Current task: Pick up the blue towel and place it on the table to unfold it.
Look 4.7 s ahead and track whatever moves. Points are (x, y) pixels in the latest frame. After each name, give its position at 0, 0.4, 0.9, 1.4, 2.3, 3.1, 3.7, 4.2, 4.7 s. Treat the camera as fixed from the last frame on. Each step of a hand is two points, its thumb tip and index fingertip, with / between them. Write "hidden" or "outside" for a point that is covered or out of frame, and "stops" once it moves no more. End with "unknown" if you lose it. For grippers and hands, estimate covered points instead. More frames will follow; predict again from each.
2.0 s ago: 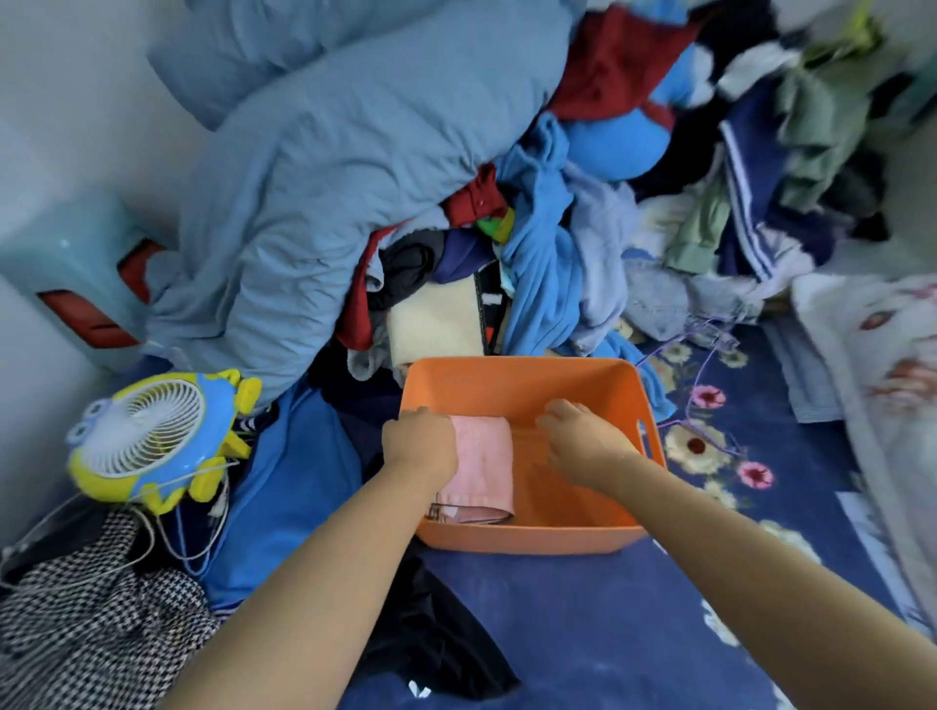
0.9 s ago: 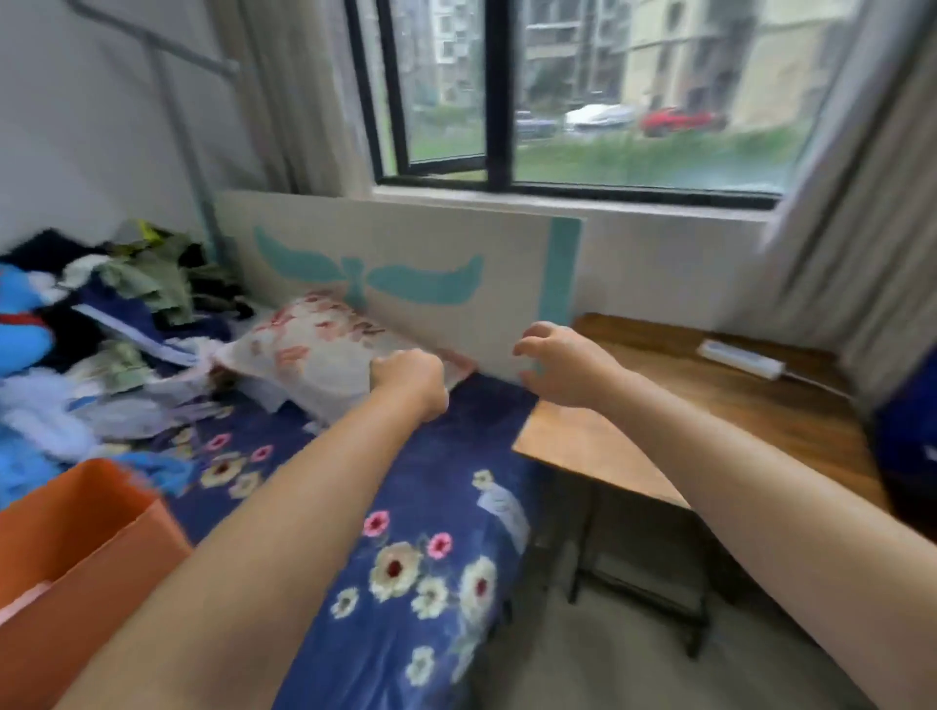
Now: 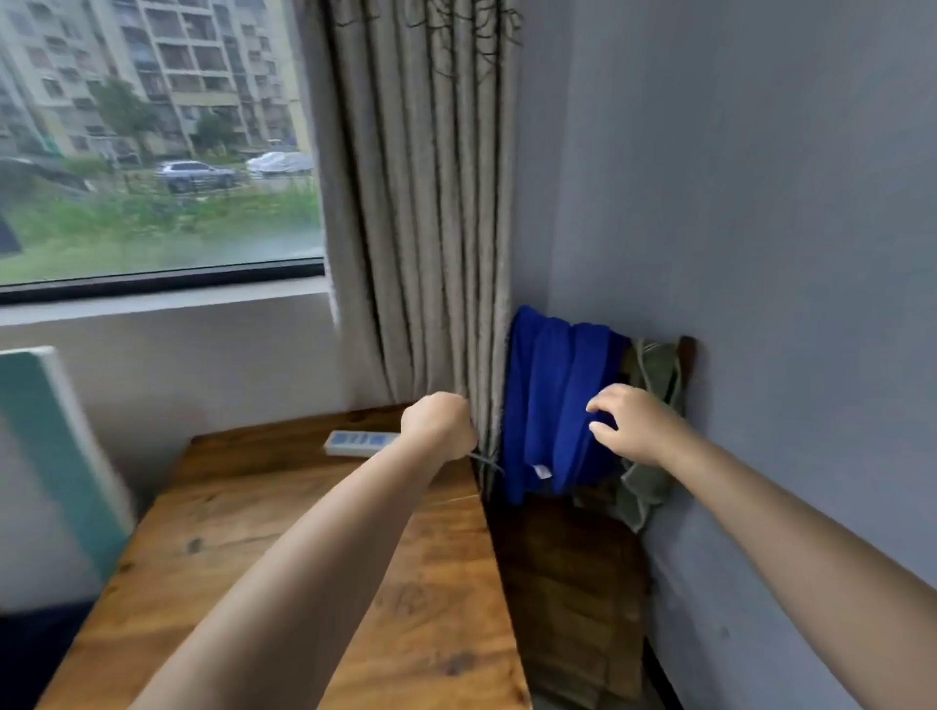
blue towel: (564, 398) (564, 398) (564, 398) (560, 420) (538, 399) (513, 312) (371, 475) (306, 558) (311, 579)
left hand: (464, 423)/(457, 429) (533, 369)/(526, 378) (558, 335)/(540, 330) (543, 316)/(544, 320) (521, 294)/(526, 296) (437, 266)/(441, 267) (288, 362)/(289, 364) (184, 634)/(171, 639) (235, 618)/(230, 628)
right hand: (591, 421)/(585, 404) (640, 373)/(642, 374) (605, 327)/(599, 322) (586, 331)/(576, 325) (601, 314)/(594, 320) (567, 199)/(556, 195) (416, 342)/(411, 344) (373, 561)/(371, 563) (366, 571)/(374, 572)

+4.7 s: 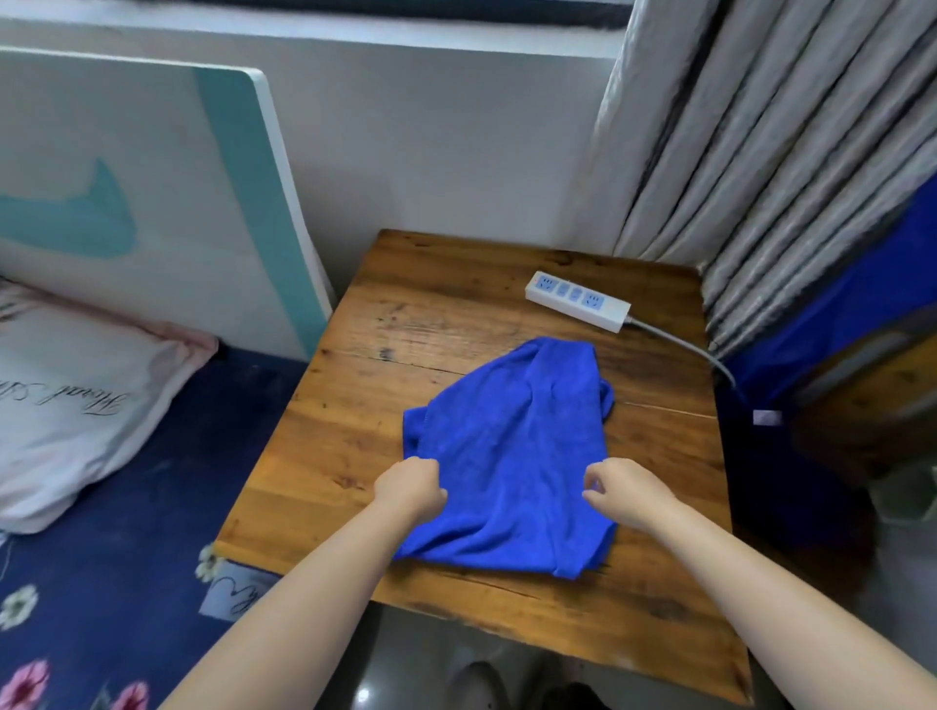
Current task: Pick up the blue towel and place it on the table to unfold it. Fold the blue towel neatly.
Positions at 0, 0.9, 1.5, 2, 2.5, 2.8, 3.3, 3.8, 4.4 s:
blue towel: (512, 461) (507, 407) (488, 486) (500, 484) (494, 493) (479, 485) (460, 490) (464, 493) (469, 500)
left hand: (436, 479)/(430, 485) (418, 403)/(414, 409) (381, 527)/(368, 522) (468, 408)/(463, 392) (498, 394)/(497, 404) (461, 396)/(450, 410) (399, 431)/(406, 424) (412, 452)/(382, 456) (394, 418)/(384, 432)
right hand: (584, 484)/(586, 482) (565, 388)/(570, 391) (576, 508)/(586, 518) (554, 422)/(552, 404) (572, 433)/(569, 430) (546, 423)/(540, 416) (570, 491)/(560, 473) (554, 479)/(553, 486) (572, 417)/(577, 428)

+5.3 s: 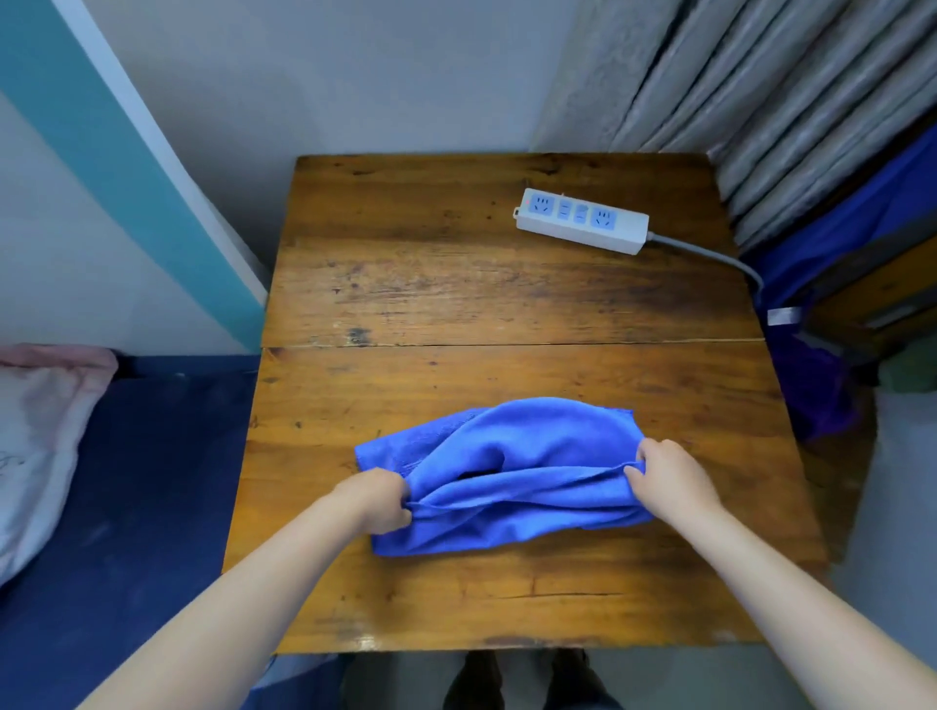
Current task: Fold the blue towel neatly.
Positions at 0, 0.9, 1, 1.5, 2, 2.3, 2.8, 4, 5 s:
blue towel: (512, 477) (516, 472) (516, 471) (507, 476) (501, 480) (498, 483) (515, 470) (602, 253) (524, 441)
left hand: (400, 505)/(389, 507) (430, 474)/(424, 480) (433, 481)/(423, 494) (440, 502)/(422, 520) (411, 481)/(396, 487) (402, 478)/(386, 493) (367, 376)/(366, 383) (113, 21)/(160, 0) (221, 318)/(224, 333)
right hand: (627, 464)/(636, 467) (614, 410)/(618, 419) (614, 414)/(613, 417) (627, 538)/(635, 540) (613, 542)/(629, 542) (599, 526)/(611, 534) (673, 427)/(680, 423) outside (780, 337)/(790, 344)

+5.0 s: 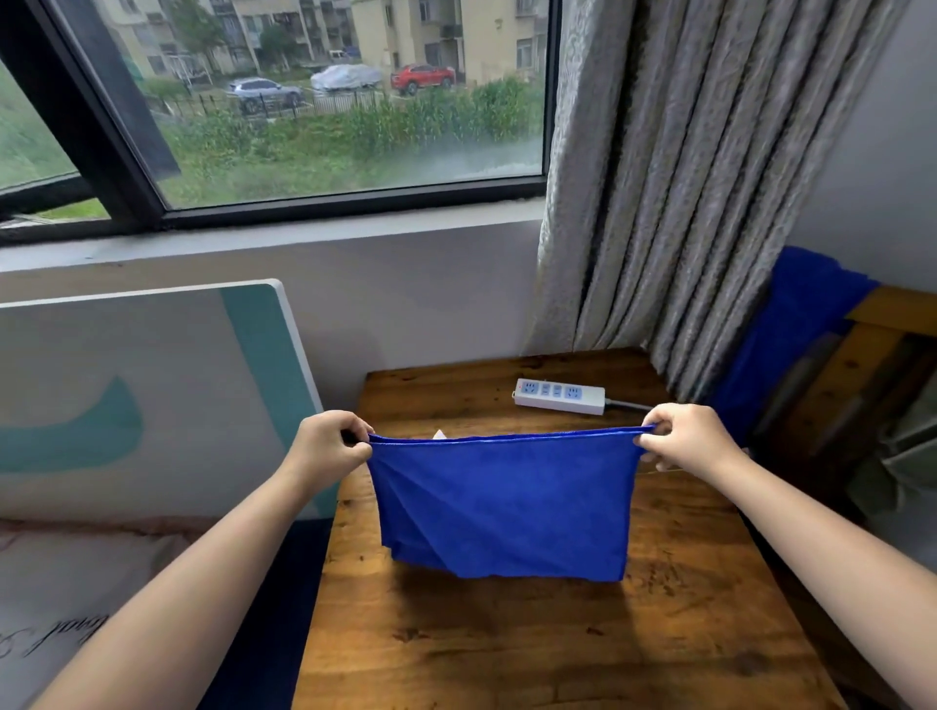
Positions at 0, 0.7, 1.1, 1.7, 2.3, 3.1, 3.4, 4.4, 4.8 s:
blue towel: (507, 504) (503, 508) (513, 505) (523, 528) (534, 553) (521, 526) (509, 488) (516, 554) (509, 523)
left hand: (356, 448)/(366, 447) (352, 462)/(358, 463) (361, 485)/(371, 486) (384, 537)/(388, 544) (401, 599)/(406, 599) (390, 493)/(377, 494) (359, 477)/(345, 455) (383, 592)/(379, 586) (388, 459)/(382, 468)
right hand: (643, 441)/(643, 442) (627, 423)/(632, 426) (638, 418)/(641, 422) (624, 432)/(625, 440) (637, 461)/(635, 462) (642, 436)/(644, 445) (647, 391)/(647, 399) (679, 563)/(677, 566) (621, 438)/(612, 447)

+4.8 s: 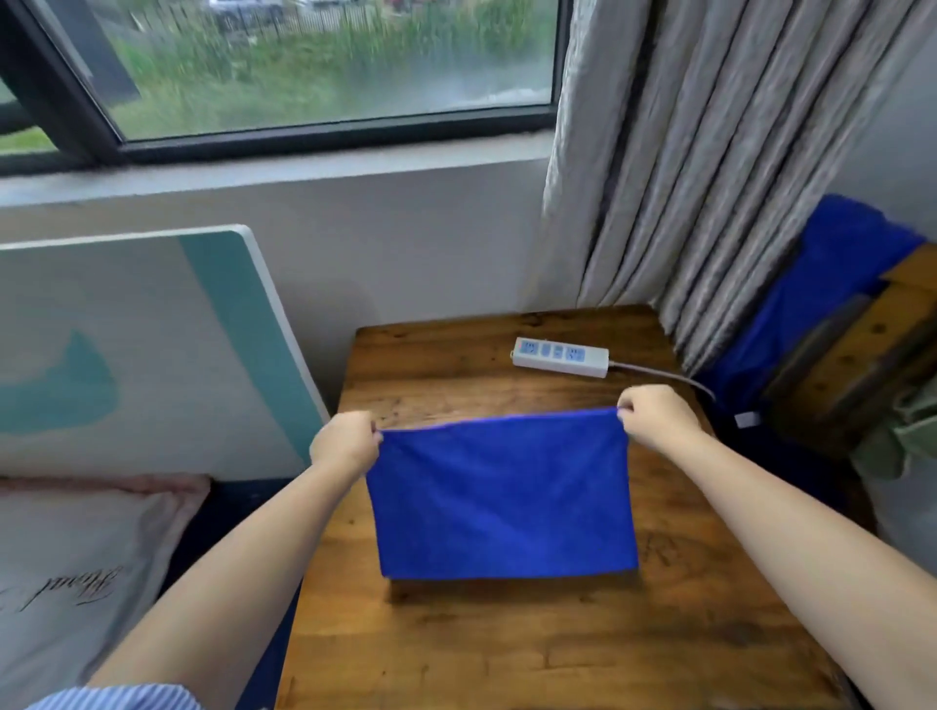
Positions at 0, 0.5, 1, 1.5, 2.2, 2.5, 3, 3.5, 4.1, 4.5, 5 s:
blue towel: (504, 498) (497, 387) (505, 521) (509, 535) (505, 508) (505, 509) (502, 501) (503, 513) (504, 510) (506, 508) (444, 501)
left hand: (375, 429)/(369, 438) (352, 392)/(352, 393) (384, 611)/(382, 607) (399, 560)/(393, 569) (394, 461)/(395, 465) (395, 461)/(393, 465) (444, 510)/(431, 494) (448, 537)/(425, 556) (511, 483)/(487, 458) (507, 486)/(488, 458) (385, 537)/(373, 538)
right hand: (628, 409)/(617, 419) (640, 385)/(633, 387) (667, 585)/(665, 585) (640, 529)/(642, 543) (596, 441)/(594, 444) (592, 437)/(595, 441) (554, 482)/(560, 455) (565, 546)/(572, 522) (591, 520)/(612, 498) (584, 494)/(594, 511) (471, 481)/(475, 487)

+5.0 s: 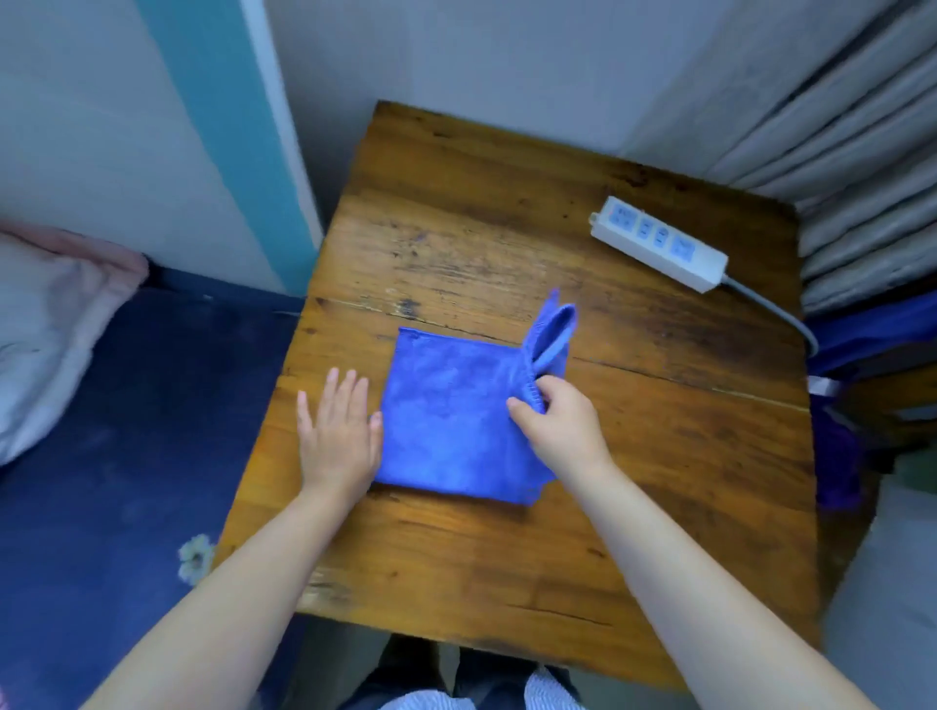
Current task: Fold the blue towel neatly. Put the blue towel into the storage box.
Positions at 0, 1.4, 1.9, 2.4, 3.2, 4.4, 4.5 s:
blue towel: (471, 414) (455, 408) (455, 409) (491, 377) outside hidden hidden
left hand: (375, 424)/(357, 413) (393, 528)/(399, 457) (400, 446)/(415, 439) (420, 393)/(452, 372) outside unknown
right hand: (513, 398)/(522, 414) (523, 515)/(499, 465) (519, 521)/(498, 456) (580, 422)/(551, 386) outside unknown

